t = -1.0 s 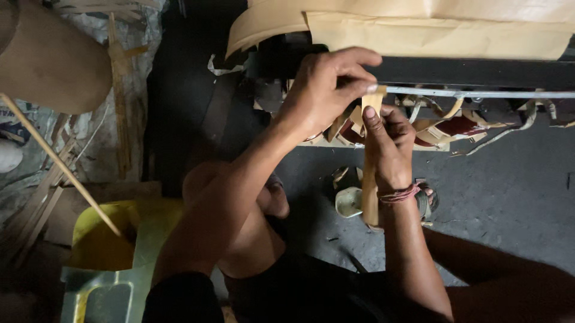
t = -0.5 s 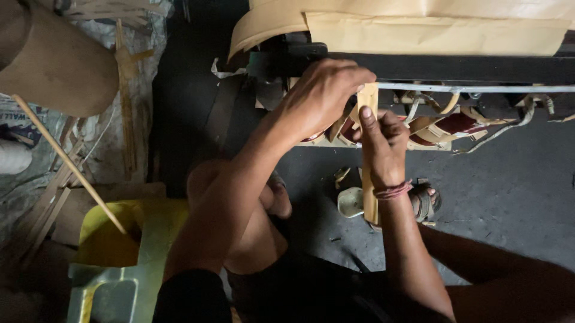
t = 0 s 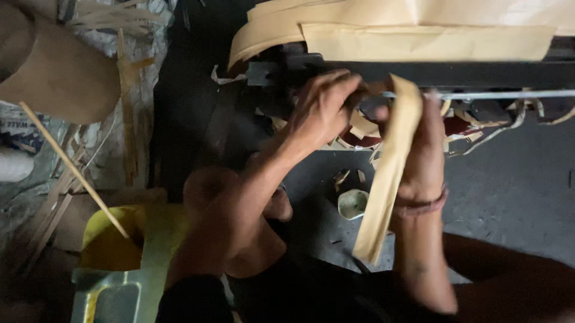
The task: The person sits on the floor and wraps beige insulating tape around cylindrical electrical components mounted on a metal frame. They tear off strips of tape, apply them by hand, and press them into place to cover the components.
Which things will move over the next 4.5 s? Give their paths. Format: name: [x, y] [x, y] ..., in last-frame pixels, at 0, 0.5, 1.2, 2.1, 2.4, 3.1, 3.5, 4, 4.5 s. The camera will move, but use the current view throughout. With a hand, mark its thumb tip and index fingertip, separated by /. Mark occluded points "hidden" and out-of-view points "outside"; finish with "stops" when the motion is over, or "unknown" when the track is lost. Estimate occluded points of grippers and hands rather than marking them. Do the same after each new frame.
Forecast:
beige insulating tape strip: [395, 153] [382, 128] [393, 152] [418, 104] [383, 124] [459, 155] [395, 65] [420, 84] [413, 84]
left hand: [352, 93]/[359, 88] [352, 91]/[357, 84] [352, 106]/[358, 102] [364, 94]/[350, 120] [353, 111]/[364, 101] [356, 104]/[351, 107] [364, 97]/[353, 120] [374, 96]/[361, 102] [371, 95]/[354, 112]
right hand: [438, 97]/[407, 99] [549, 97]/[573, 93] [497, 150]/[501, 137] [367, 139]/[386, 138] [369, 149]/[388, 153] [469, 155]/[478, 152] [373, 128]/[392, 130] [374, 139]/[393, 142] [368, 129]/[385, 134]

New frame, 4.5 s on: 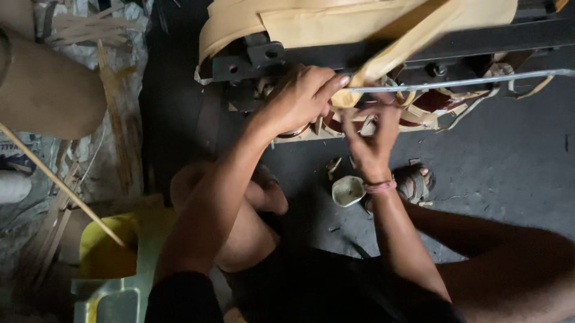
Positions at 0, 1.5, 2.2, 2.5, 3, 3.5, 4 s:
beige insulating tape strip: [386, 61] [347, 143] [350, 134] [376, 140] [327, 135] [355, 63] [389, 75]
left hand: [345, 77]/[332, 97] [334, 91]/[323, 94] [333, 96]/[333, 95] [328, 97]/[334, 90] [329, 85]/[332, 101] [341, 76]/[331, 100] [345, 73]/[322, 92]
right hand: [348, 113]/[364, 115] [364, 194]/[364, 187] [353, 132]/[342, 143] [407, 109]/[376, 124] [377, 126]/[369, 116] [340, 111]/[346, 107] [329, 118]/[342, 108]

